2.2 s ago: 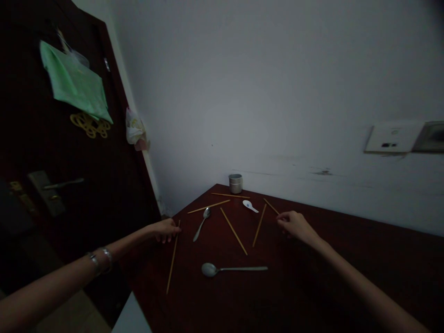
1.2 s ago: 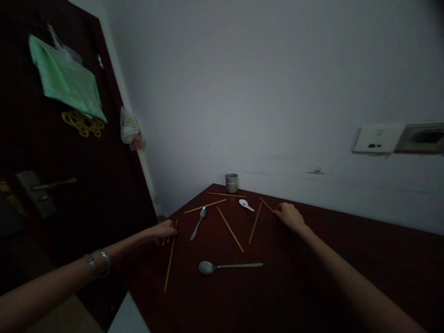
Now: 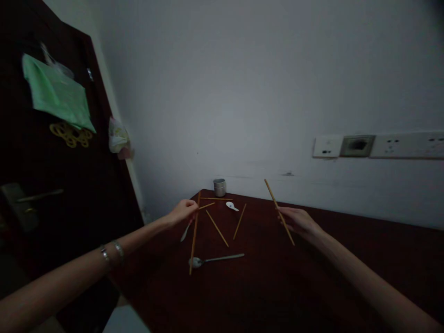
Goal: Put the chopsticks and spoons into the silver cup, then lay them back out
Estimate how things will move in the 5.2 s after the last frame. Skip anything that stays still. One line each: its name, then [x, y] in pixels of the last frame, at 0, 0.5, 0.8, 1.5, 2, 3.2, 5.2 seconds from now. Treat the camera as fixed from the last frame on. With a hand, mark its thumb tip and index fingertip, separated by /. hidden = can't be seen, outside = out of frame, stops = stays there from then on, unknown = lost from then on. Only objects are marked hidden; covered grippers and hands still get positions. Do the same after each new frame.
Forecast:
brown wooden chopstick: [195, 233] [303, 272] [341, 288] [349, 292] [343, 295] [292, 292] [293, 297]
light wooden chopstick: [280, 213] [319, 260] [334, 277] [339, 282] [335, 286] [296, 292] [298, 296]
left hand: [199, 208]/[196, 214] [287, 228]/[283, 236] [311, 237]/[309, 246] [325, 244]/[323, 250] [323, 247]/[320, 253] [294, 256]/[283, 251] [206, 209]/[205, 208]
right hand: [278, 209]/[275, 210] [312, 249]/[308, 250] [325, 263]/[323, 265] [330, 267]/[325, 269] [326, 270]/[323, 273] [292, 277]/[304, 294] [217, 226]/[217, 223]

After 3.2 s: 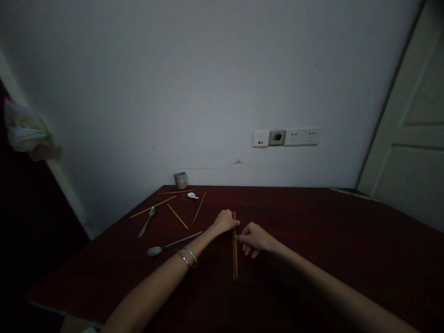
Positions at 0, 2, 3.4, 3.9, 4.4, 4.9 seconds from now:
light wooden chopstick: [153, 206] [158, 202] [218, 203] [245, 220] [248, 222] [247, 223]
light wooden chopstick: [178, 216] [179, 217] [236, 204] [248, 219] [251, 222] [250, 223]
left hand: [239, 223]/[232, 223] [166, 204]/[165, 203] [221, 188]/[220, 189] [243, 201]/[242, 200] [248, 201]/[246, 202] [249, 202]/[249, 204]
right hand: [234, 237]/[242, 245] [177, 216]/[178, 214] [234, 200]/[233, 197] [245, 213]/[245, 212] [248, 216]/[247, 214] [248, 217]/[247, 214]

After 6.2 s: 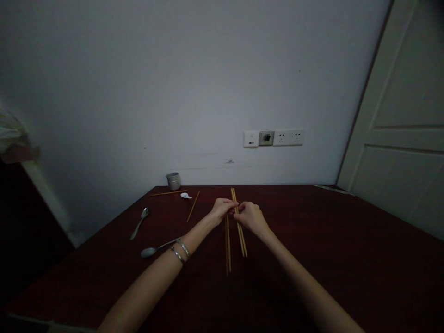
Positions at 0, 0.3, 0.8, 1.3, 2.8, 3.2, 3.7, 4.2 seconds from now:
light wooden chopstick: [237, 223] [242, 233] [236, 241] stops
light wooden chopstick: [241, 223] [245, 233] [239, 241] stops
light wooden chopstick: [169, 192] [169, 192] [169, 192] [169, 192] [169, 192] [170, 193] [173, 187] [195, 186]
brown wooden chopstick: [193, 206] [193, 206] [193, 206] [193, 206] [193, 206] [193, 206] [196, 205] [219, 194]
left hand: [240, 203]/[237, 207] [223, 202]/[223, 207] [216, 208]/[217, 212] [216, 211]/[218, 212] [173, 195]/[176, 194] [176, 193]/[177, 195] [176, 187]/[178, 187] [199, 176]/[198, 176]
right hand: [235, 214]/[238, 213] [239, 226]/[241, 223] [234, 235]/[236, 228] [236, 234]/[237, 230] [191, 206]/[195, 207] [191, 206]/[195, 207] [196, 204]/[197, 208] [218, 191]/[217, 199]

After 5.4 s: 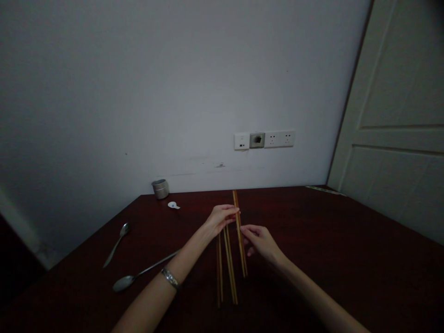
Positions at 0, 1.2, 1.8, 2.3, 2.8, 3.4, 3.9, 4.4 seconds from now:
brown wooden chopstick: [218, 269] [218, 269] [218, 269] [218, 269] [218, 269] [218, 259] [219, 246] [237, 245]
light wooden chopstick: [239, 234] [238, 241] [242, 260] stops
brown wooden chopstick: [241, 232] [241, 241] [245, 260] [244, 259] [247, 260] [248, 260] [246, 251] [243, 245]
left hand: [240, 210]/[238, 208] [238, 215]/[236, 215] [222, 213]/[220, 215] [219, 224]/[216, 226] [221, 237]/[215, 238] [220, 234]/[214, 238] [219, 222]/[215, 228] [235, 219]/[230, 228]
right hand: [239, 228]/[238, 233] [235, 227]/[236, 230] [236, 248]/[240, 251] [238, 252]/[243, 253] [236, 251]/[244, 250] [238, 248]/[245, 252] [238, 237]/[242, 242] [235, 230]/[237, 234]

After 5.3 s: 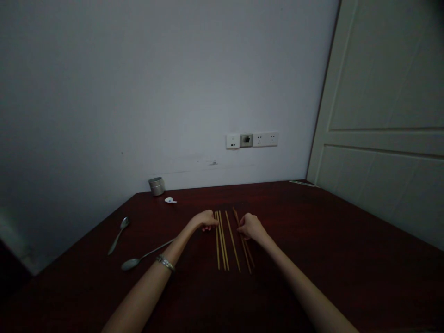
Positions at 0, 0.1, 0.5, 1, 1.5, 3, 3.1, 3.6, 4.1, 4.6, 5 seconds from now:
right hand: [239, 232]/[240, 227] [240, 232]/[240, 227] [239, 231]/[243, 227] [236, 230]/[239, 227] [235, 230]/[240, 227] [234, 227]/[234, 228] [232, 227]/[232, 227] [228, 231]/[229, 226] [237, 229]/[239, 226] [235, 228]/[237, 225] [233, 228]/[236, 226]

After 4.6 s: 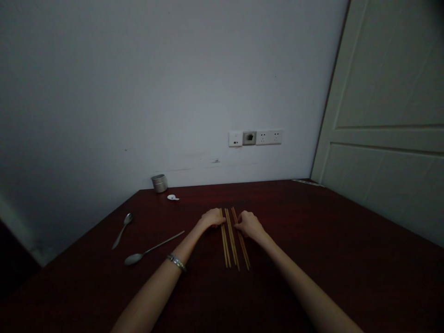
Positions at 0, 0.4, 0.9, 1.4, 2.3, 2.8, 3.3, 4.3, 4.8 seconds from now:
long-handled metal spoon: [155, 247] [155, 247] [155, 247] [155, 247] [155, 247] [155, 247] [157, 248] [207, 212] [240, 212]
left hand: [224, 220]/[220, 225] [224, 220]/[220, 225] [224, 221]/[221, 226] [226, 222]/[222, 225] [225, 221]/[221, 224] [195, 214]/[191, 217] [158, 252]/[161, 246] [210, 210]/[210, 211] [242, 208]/[242, 210]
right hand: [237, 226]/[240, 223] [235, 226]/[239, 224] [235, 227]/[237, 225] [235, 228]/[237, 227] [234, 227]/[236, 226] [236, 210]/[236, 213] [235, 215]/[235, 218] [232, 203]/[230, 203] [241, 197]/[242, 196]

